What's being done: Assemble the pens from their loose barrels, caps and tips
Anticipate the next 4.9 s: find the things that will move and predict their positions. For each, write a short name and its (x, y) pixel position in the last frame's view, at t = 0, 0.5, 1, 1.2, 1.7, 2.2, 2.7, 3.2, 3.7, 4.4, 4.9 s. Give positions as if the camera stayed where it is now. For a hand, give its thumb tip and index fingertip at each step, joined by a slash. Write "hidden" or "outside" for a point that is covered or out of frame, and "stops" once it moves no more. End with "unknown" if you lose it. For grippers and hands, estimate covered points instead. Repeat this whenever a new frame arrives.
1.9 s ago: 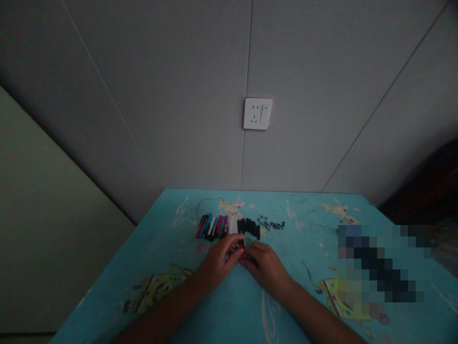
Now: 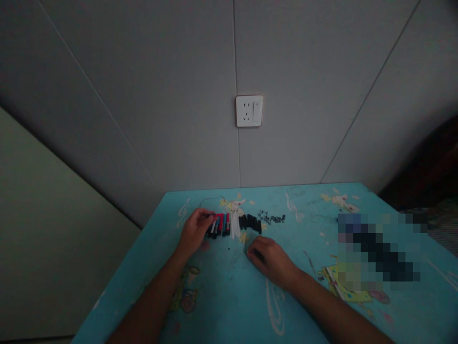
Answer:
red pen with black end: (214, 217) (203, 219) (215, 219) (220, 218) (221, 223) stops
left hand: (212, 216)/(211, 215) (199, 211)/(200, 207) (219, 227)/(223, 222) (225, 234)/(227, 229) (223, 232)/(228, 226) (227, 235)/(231, 228) (248, 261)/(252, 250) (213, 225)/(217, 219) (190, 221)/(191, 219) (192, 223)/(193, 221) (194, 222)/(194, 224)

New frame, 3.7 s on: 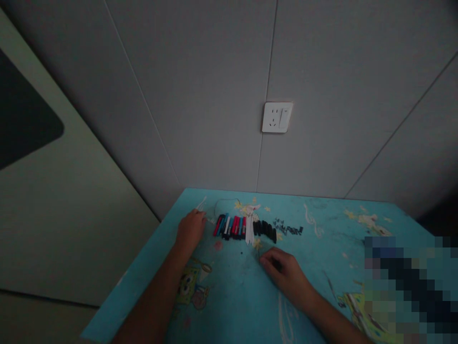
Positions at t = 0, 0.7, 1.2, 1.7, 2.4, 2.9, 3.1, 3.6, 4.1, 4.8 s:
left hand: (205, 219)/(206, 216) (207, 221)/(208, 219) (209, 220)/(208, 222) (208, 220)/(209, 221) (235, 232)/(239, 229) (259, 268)/(261, 265) (259, 267)/(260, 267) (260, 268)/(258, 268) (256, 267)/(254, 267) (219, 223)/(218, 226)
right hand: (263, 260)/(262, 267) (263, 261)/(262, 269) (263, 262)/(262, 269) (262, 264)/(260, 268) (262, 268)/(261, 272) (262, 268)/(264, 275) (262, 269)/(265, 276) (261, 269)/(263, 278) (259, 268)/(262, 277) (260, 269)/(260, 277)

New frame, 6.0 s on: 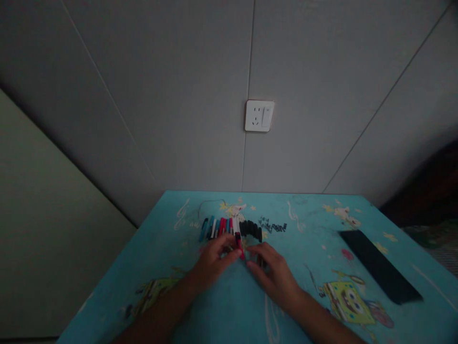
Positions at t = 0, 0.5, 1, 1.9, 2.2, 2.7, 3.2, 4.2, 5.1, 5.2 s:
red pen barrel: (241, 248) (248, 252) (254, 267) (258, 270) (258, 267) (267, 244) (262, 248) (251, 256) (244, 252) (238, 247)
left hand: (239, 250)/(239, 246) (236, 249)/(238, 237) (248, 265)/(252, 261) (249, 270)/(256, 264) (251, 275)/(259, 265) (188, 220)/(190, 216) (190, 225)/(191, 225) (236, 252)/(242, 248) (244, 256)/(247, 251) (235, 247)/(237, 243)
right hand: (251, 263)/(247, 253) (253, 261)/(250, 260) (257, 275)/(251, 262) (257, 275)/(250, 265) (260, 276)/(254, 264) (267, 252)/(264, 250) (262, 257)/(259, 251) (252, 263)/(248, 260) (248, 264)/(240, 254) (248, 258)/(241, 245)

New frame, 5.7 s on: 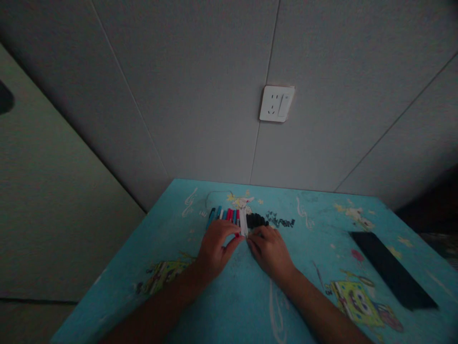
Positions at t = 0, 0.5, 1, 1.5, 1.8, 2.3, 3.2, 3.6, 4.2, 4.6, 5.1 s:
red pen barrel: (238, 235) (239, 236) (244, 240) (243, 239) (246, 242) (251, 251) (251, 250) (250, 249) (254, 252) (251, 250) (247, 246)
thin white pen refill: hidden hidden hidden (251, 227) (248, 238) (255, 247) (264, 252) (263, 249) (268, 250) (262, 249) (255, 246)
left hand: (240, 238)/(240, 232) (242, 239)/(242, 233) (248, 244)/(248, 240) (244, 242)/(250, 236) (250, 246)/(256, 243) (251, 256)/(251, 257) (252, 255)/(251, 256) (250, 252)/(252, 252) (256, 258)/(258, 255) (250, 252)/(253, 255) (249, 249)/(252, 245)
right hand: (251, 241)/(249, 240) (251, 241)/(250, 240) (253, 238)/(252, 240) (261, 238)/(259, 239) (256, 251)/(254, 250) (262, 257)/(257, 257) (267, 253)/(258, 255) (260, 251)/(255, 248) (263, 253)/(259, 251) (259, 252)/(257, 250) (266, 244)/(263, 248)

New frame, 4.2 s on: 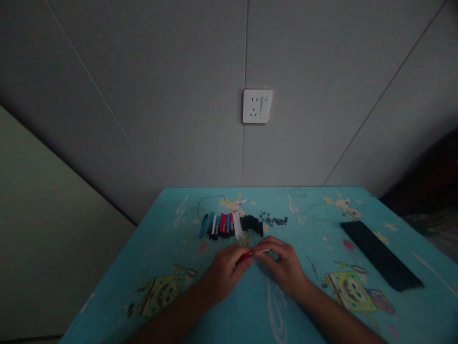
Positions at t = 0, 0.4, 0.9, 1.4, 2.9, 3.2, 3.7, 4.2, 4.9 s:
thin white pen refill: (262, 251) (257, 250) (250, 248) (250, 250) (248, 245) stops
left hand: (251, 260)/(253, 257) (245, 255)/(248, 257) (244, 252)/(247, 248) (244, 253)/(246, 254) (240, 249)/(242, 250) (241, 250)/(242, 251) (241, 249)/(243, 250) (242, 249)/(244, 250) (244, 251)/(243, 256)
right hand: (257, 254)/(252, 254) (253, 254)/(252, 252) (260, 246)/(258, 249) (258, 248)/(258, 253) (283, 223)/(280, 222) (282, 225)/(281, 224) (280, 223)/(280, 224) (280, 223)/(281, 225) (255, 249)/(253, 250)

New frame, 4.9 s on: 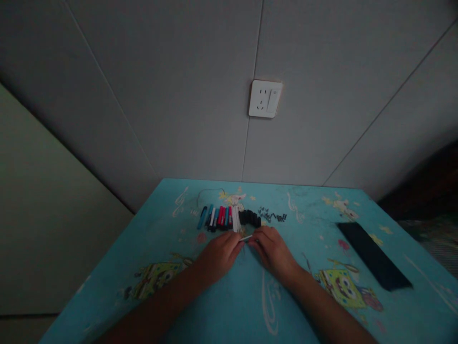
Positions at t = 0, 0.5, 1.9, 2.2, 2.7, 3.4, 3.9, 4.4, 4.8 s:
small metallic pen tip: hidden hidden (251, 238) (248, 242) (249, 243) (256, 238) (261, 234) (263, 237) (261, 240)
left hand: (241, 245)/(240, 249) (242, 246)/(240, 249) (239, 242)/(240, 237) (240, 245)/(242, 242) (242, 247)/(243, 247) (242, 247)/(244, 247) (238, 240)/(239, 241) (239, 242)/(239, 243) (239, 244)/(239, 246)
right hand: (252, 243)/(250, 244) (251, 245)/(250, 245) (254, 241)/(252, 237) (251, 246)/(248, 242) (252, 246)/(248, 242) (250, 247)/(246, 246) (263, 237)/(260, 237) (261, 238)/(258, 239) (259, 241)/(255, 241)

